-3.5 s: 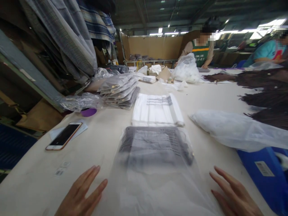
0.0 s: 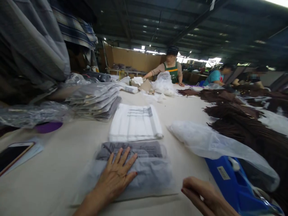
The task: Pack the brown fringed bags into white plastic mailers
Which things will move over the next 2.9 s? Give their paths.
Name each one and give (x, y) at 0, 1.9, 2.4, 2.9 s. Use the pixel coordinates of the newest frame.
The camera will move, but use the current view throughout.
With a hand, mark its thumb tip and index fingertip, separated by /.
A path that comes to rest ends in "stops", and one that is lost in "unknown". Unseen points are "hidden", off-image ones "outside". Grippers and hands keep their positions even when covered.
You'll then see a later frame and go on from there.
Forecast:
translucent mailer containing a brown bag: (130, 170) hidden (126, 169) (143, 168)
right hand: (185, 195)/(185, 200) (269, 192)/(262, 196) unknown

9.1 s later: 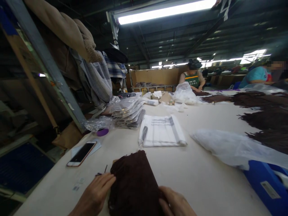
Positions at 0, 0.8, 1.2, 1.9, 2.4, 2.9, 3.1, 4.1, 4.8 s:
brown fringed bag: (134, 185) (156, 196) (158, 174) (174, 163) (180, 164) (187, 166) (187, 167) (161, 169) (161, 184)
left hand: (102, 186)/(116, 181) (128, 161)/(129, 163) (128, 152)/(125, 153) (127, 145)/(126, 144) (139, 157)/(140, 147) (146, 167)/(147, 152) (144, 166)/(147, 163) (126, 171)/(132, 168) (181, 214)/(185, 200)
right hand: (158, 200)/(153, 193) (176, 196)/(170, 191) (196, 168)/(196, 172) (209, 147)/(221, 152) (206, 146)/(217, 151) (212, 146)/(222, 152) (212, 147)/(221, 154) (206, 187)/(188, 176) unknown

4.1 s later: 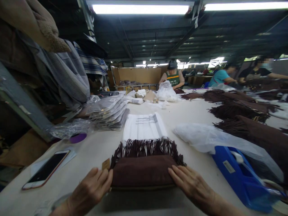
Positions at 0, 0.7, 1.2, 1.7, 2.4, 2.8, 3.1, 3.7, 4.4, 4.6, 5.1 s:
brown fringed bag: (144, 168) (145, 183) (143, 186) (140, 189) (141, 186) (142, 186) (142, 188) stops
left hand: (106, 178)/(113, 173) (164, 207)/(168, 192) unknown

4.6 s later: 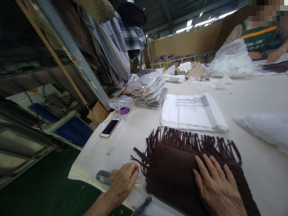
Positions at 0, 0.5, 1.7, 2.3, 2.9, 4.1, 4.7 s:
brown fringed bag: (187, 175) (187, 176) (184, 169) (191, 173) (194, 175) (192, 147) (194, 155)
left hand: (136, 172)/(139, 174) (147, 174)/(141, 179) (148, 147)/(151, 142) (183, 177)/(183, 155) (198, 188)/(192, 160) (176, 135)/(182, 142) (186, 165)/(198, 157)
right hand: (199, 173)/(196, 158) (199, 174)/(196, 159) (201, 174)/(196, 160) (199, 173)/(196, 158) (202, 175)/(197, 159) (215, 143)/(208, 149) (212, 173)/(194, 160)

